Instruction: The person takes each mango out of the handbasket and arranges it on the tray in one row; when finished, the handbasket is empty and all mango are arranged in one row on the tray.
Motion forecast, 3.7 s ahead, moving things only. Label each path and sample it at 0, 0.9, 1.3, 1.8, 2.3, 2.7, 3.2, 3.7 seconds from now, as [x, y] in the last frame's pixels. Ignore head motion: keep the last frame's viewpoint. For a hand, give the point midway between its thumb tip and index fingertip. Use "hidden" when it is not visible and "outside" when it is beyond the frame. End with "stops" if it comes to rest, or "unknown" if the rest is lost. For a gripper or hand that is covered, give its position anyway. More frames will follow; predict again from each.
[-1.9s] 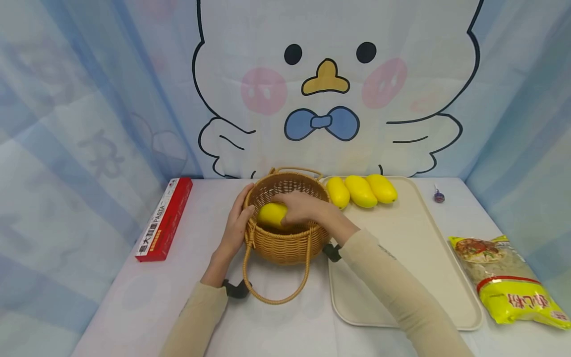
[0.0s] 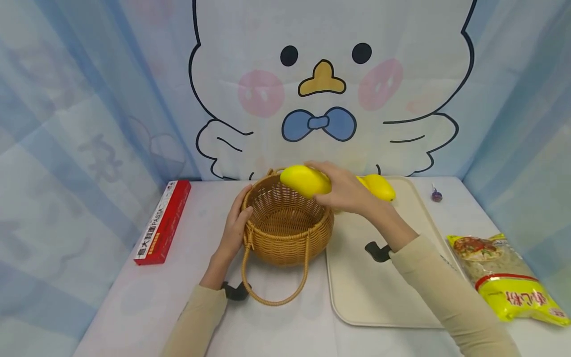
yellow mango: [305, 180] [370, 164] [390, 169] [406, 178] [404, 186] stops
right hand: [311, 180] [374, 163] [395, 168] [410, 177] [409, 184] [408, 186] [409, 184] [412, 184]

